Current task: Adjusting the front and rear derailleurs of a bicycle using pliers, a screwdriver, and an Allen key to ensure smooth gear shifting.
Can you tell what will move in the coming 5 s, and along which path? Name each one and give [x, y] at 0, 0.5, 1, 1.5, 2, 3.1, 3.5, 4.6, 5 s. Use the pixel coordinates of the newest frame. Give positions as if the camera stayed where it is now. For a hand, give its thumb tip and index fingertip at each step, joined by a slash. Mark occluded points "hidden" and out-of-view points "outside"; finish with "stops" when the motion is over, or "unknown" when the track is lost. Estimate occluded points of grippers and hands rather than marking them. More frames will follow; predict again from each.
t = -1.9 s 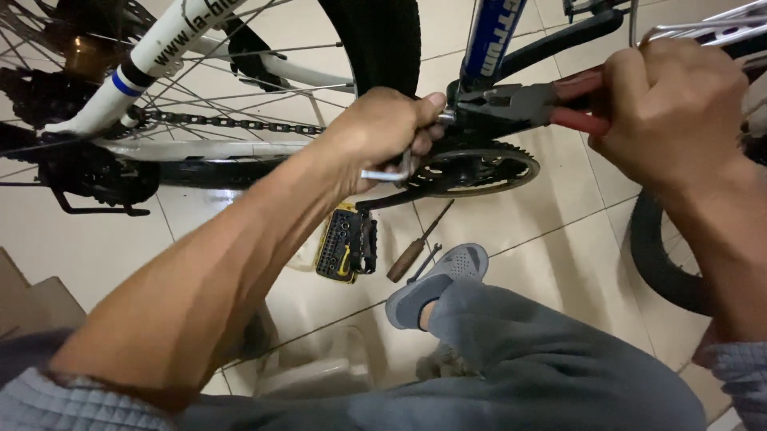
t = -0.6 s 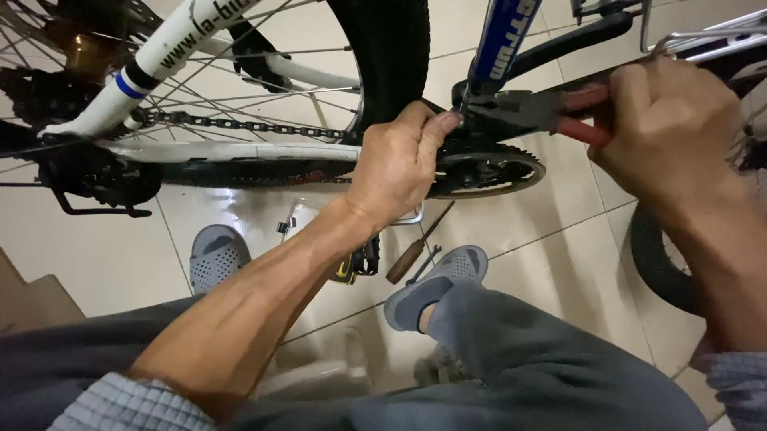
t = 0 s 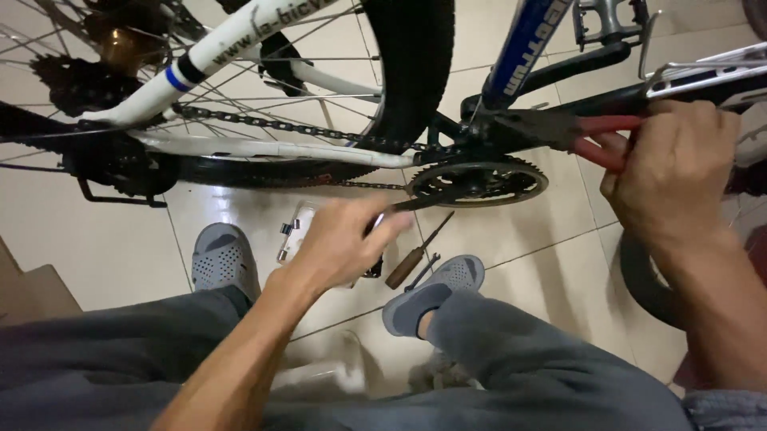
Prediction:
red-handled pliers: [566, 129] [535, 234] [397, 273] [364, 288] [330, 291] stops
L-shaped metal socket wrench: [329, 297] [288, 332] [281, 307] stops
bicycle: [383, 132] [383, 132] [383, 132] [382, 119] [384, 121] [400, 123] stops
bicycle pedal and crank: [374, 257] [374, 257] [374, 257] [374, 257] [363, 236] [604, 214] [500, 242] [408, 242] [524, 219]
left hand: [403, 220]/[395, 218] [291, 283]/[295, 293] [319, 235]/[300, 235] [277, 41]/[249, 4] [289, 8]/[273, 39] outside/[245, 48] outside/[245, 51] [290, 3]/[254, 51] [287, 3]/[253, 54]
right hand: [592, 129]/[647, 137] [581, 252]/[579, 251] [410, 291]/[418, 298] [364, 295]/[386, 279] [333, 253]/[360, 247] [599, 236]/[604, 209] [488, 261]/[498, 252] [398, 261]/[411, 251] [523, 236]/[507, 223]

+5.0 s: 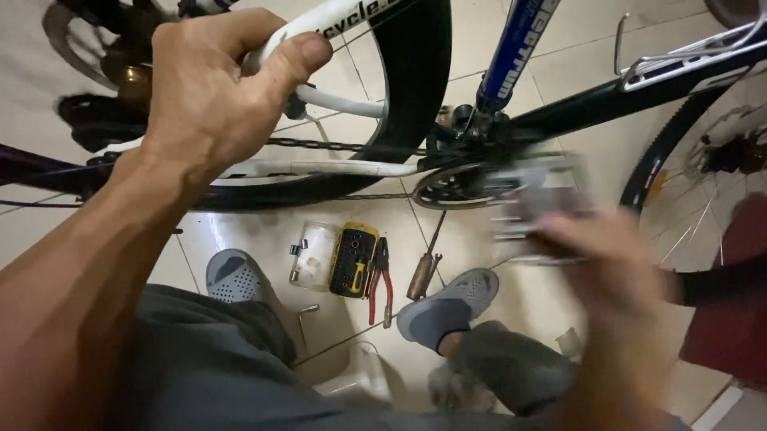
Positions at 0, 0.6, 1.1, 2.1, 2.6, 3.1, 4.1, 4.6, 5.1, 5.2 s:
bicycle pedal and crank: [539, 210] [383, 244] [380, 241] [366, 266] [366, 266] [391, 252] hidden hidden hidden [569, 226]
left hand: [322, 38]/[290, 83] [321, 41]/[292, 83] [319, 48]/[307, 73] outside/[8, 32] outside [130, 128]/[113, 106] [159, 40]/[165, 22] unknown
right hand: [539, 226]/[521, 217] [376, 264]/[382, 264] [367, 260]/[379, 262] [381, 271]/[399, 252] [322, 324]/[339, 295] [382, 270]/[388, 266] unknown

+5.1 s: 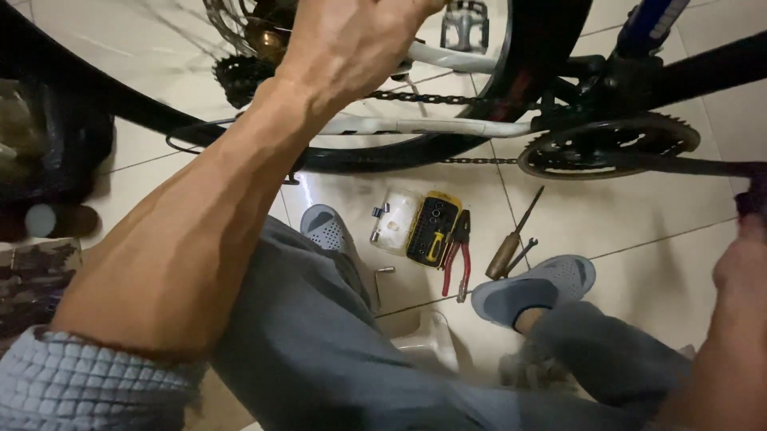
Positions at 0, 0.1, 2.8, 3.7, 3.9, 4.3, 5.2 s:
bicycle: [521, 93] [518, 96] [514, 75] stops
bicycle pedal and crank: hidden [714, 220] [597, 239] stops
left hand: [486, 12]/[456, 12] [472, 24]/[446, 21] unknown

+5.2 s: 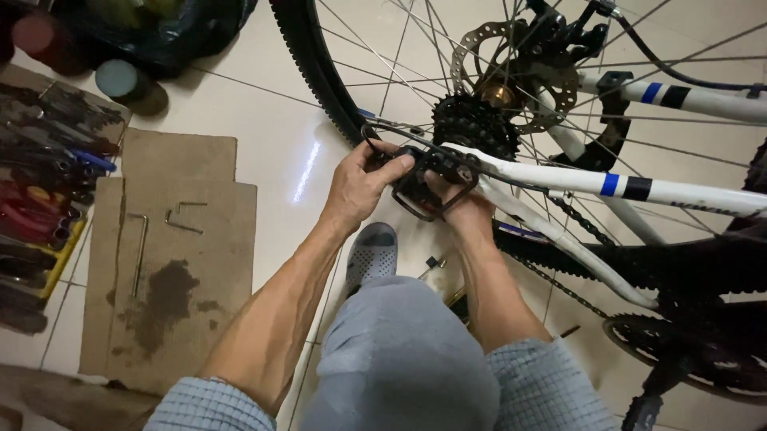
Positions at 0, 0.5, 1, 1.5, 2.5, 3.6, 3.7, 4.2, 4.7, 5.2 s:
left hand: [412, 158]/[398, 147] [407, 162]/[397, 149] [402, 170]/[397, 147] [397, 182]/[393, 145] [385, 190]/[394, 149] [397, 181]/[389, 148] [396, 183]/[389, 150] [394, 176]/[389, 158] [390, 169]/[387, 158] [395, 178]/[391, 158]

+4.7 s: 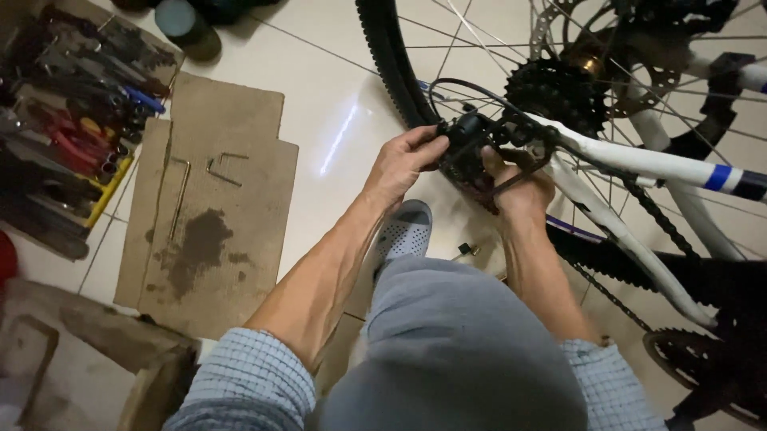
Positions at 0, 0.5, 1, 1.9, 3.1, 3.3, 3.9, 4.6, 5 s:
left hand: [445, 139]/[441, 129] [448, 151]/[446, 129] [446, 160]/[445, 145] [443, 157]/[443, 144] [488, 179]/[425, 83] [487, 178]/[433, 86] [488, 178]/[448, 114] [481, 179]/[444, 107] [486, 174]/[448, 113]
right hand: [487, 148]/[502, 159] [481, 148]/[498, 151] [489, 147]/[503, 152] [477, 144]/[493, 152] [532, 325]/[528, 338] [592, 367]/[597, 392] outside unknown

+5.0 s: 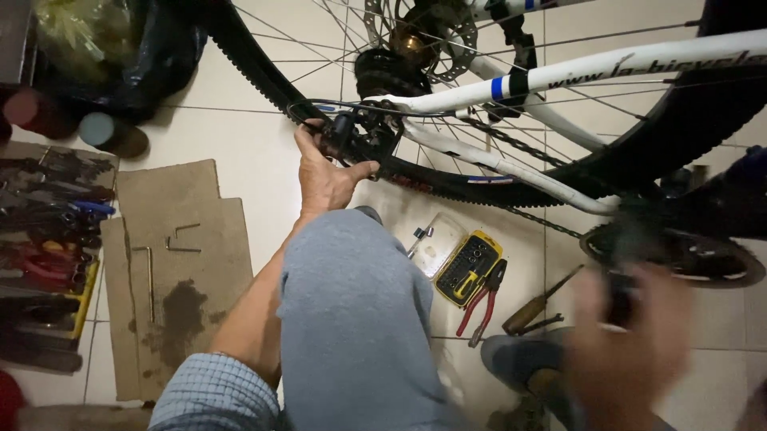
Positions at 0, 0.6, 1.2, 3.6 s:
bicycle pedal and crank: [623, 293] [580, 303] [585, 306] [678, 270]
right hand: [592, 282]/[613, 270] [553, 319]/[586, 312] [561, 313]/[598, 321] [695, 290]/[658, 259]

